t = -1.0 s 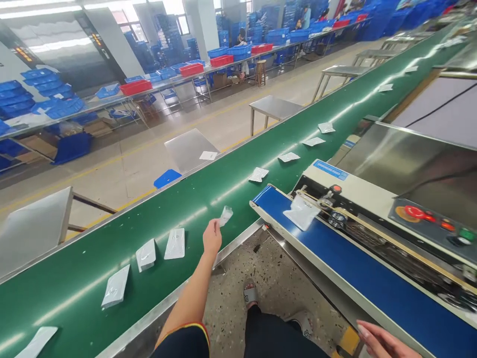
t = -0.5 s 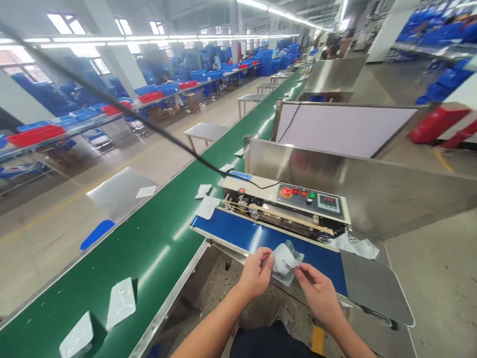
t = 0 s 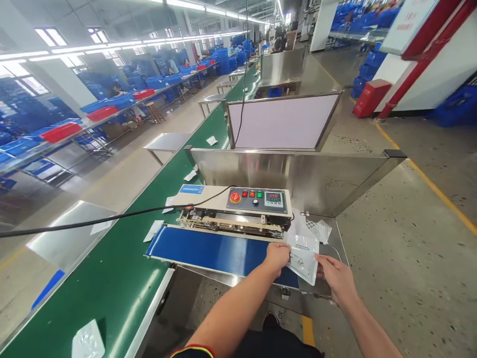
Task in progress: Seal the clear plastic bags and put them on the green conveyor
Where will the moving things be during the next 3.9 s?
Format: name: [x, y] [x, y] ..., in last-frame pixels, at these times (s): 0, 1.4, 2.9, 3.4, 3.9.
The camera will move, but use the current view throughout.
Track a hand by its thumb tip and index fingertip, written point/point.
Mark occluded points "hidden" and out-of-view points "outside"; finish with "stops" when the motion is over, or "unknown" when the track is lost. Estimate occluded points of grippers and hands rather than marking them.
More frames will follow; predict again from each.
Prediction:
clear plastic bag: [303, 261] [146, 234] stops
clear plastic bag: [88, 341] [156, 282] [271, 242] stops
clear plastic bag: outside outside outside [106, 304] [124, 288]
left hand: [294, 246]/[292, 252] [137, 289]/[142, 285] [246, 248]/[248, 250] [124, 303]/[113, 304] [131, 287]/[137, 287]
right hand: [312, 254]/[313, 258] [233, 297]/[241, 294] [285, 257]/[290, 259] unknown

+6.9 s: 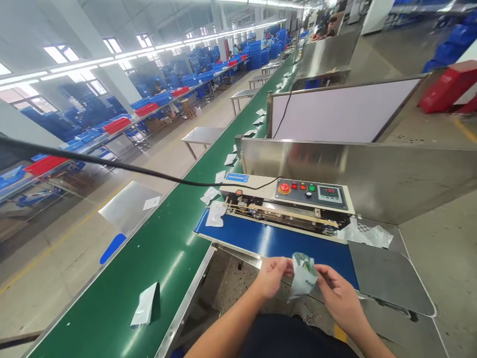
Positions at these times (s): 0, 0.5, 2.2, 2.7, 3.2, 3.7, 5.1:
clear plastic bag: [302, 275] [361, 265] [219, 179] stops
clear plastic bag: [145, 304] [145, 304] [172, 266] [267, 259] [351, 265] [351, 245] [201, 205]
clear plastic bag: outside outside outside outside hidden hidden [136, 301]
left hand: [288, 258]/[297, 276] [350, 244]/[337, 260] [176, 265]/[180, 263] [267, 256]/[270, 259] [330, 257]/[331, 264] [328, 236]/[329, 243] [150, 298]/[151, 302]
right hand: [312, 268]/[308, 271] [375, 260]/[372, 265] [297, 281]/[300, 282] [276, 271]/[268, 268] [353, 265]/[343, 262] [355, 241]/[350, 242] [272, 283]/[276, 286]

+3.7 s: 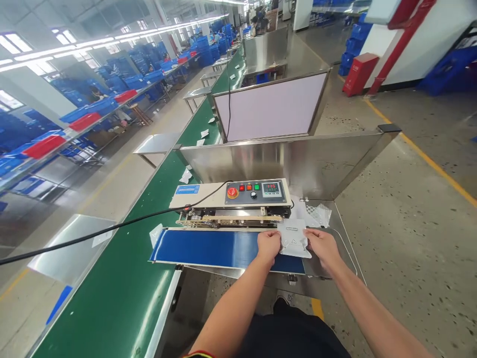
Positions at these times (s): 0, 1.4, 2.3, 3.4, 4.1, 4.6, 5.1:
clear plastic bag: [294, 239] [156, 231] stops
clear plastic bag: hidden outside [260, 285] [271, 241] [153, 239] stops
clear plastic bag: outside outside outside outside outside [154, 310] [249, 278]
left hand: [281, 231]/[282, 237] outside [264, 261]/[258, 274] [259, 234]/[261, 238] [124, 352]/[127, 355] [160, 315]/[158, 324] [245, 265]/[251, 269]
right hand: [301, 230]/[300, 231] [237, 295]/[244, 295] [277, 284]/[272, 273] [281, 235]/[284, 236] unknown

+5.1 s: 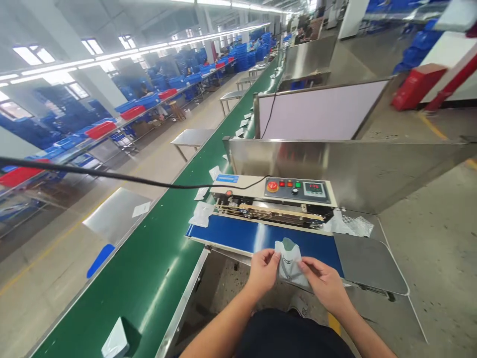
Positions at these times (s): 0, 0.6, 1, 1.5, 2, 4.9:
clear plastic bag: [289, 263] [341, 234] [297, 233] [184, 204] stops
clear plastic bag: [115, 339] [115, 339] [115, 339] [115, 339] [156, 283] [179, 222]
clear plastic bag: outside outside outside outside outside [229, 262]
left hand: [282, 251]/[285, 258] [319, 228]/[316, 231] [284, 227]/[282, 229] [163, 298]/[171, 301] [162, 282]/[160, 285] [219, 268]/[223, 273]
right hand: [299, 263]/[295, 266] [341, 235]/[340, 239] [311, 236]/[312, 239] unknown

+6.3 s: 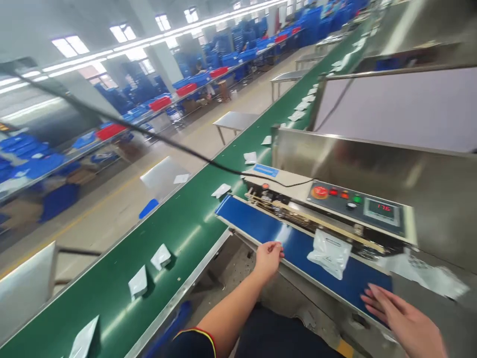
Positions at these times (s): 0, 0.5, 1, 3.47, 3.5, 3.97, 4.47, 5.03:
clear plastic bag: [160, 257] [160, 257] [204, 249] [237, 209] stops
clear plastic bag: [138, 282] [138, 282] [138, 282] [200, 238] [205, 239] [327, 269] [401, 297] [344, 258]
left hand: [282, 242]/[281, 245] [170, 257]/[175, 258] [204, 247]/[205, 244] [196, 236]/[195, 241] [201, 236]/[200, 241] [314, 255]/[312, 256] [381, 273]/[376, 288] [332, 246]/[331, 254]

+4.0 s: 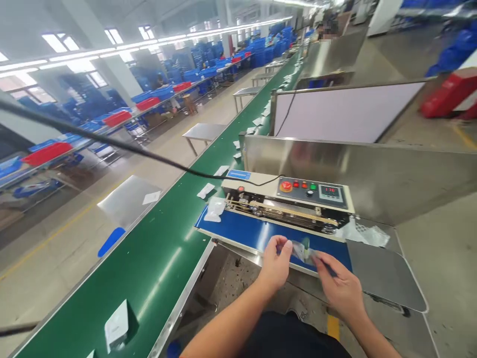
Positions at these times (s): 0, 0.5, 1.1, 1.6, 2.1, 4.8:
clear plastic bag: [303, 253] [359, 261] [316, 241] [288, 230] stops
clear plastic bag: [116, 325] [116, 325] [116, 325] [116, 325] [149, 274] [249, 222]
clear plastic bag: [91, 354] [91, 354] [91, 354] [91, 354] [91, 354] [166, 263]
left hand: [291, 244]/[291, 246] [343, 245]/[342, 259] [305, 233]/[306, 240] [180, 281]/[187, 283] [157, 276]/[158, 279] [172, 263]/[171, 269]
right hand: [314, 257]/[309, 254] [371, 253]/[371, 261] [327, 235]/[330, 238] unknown

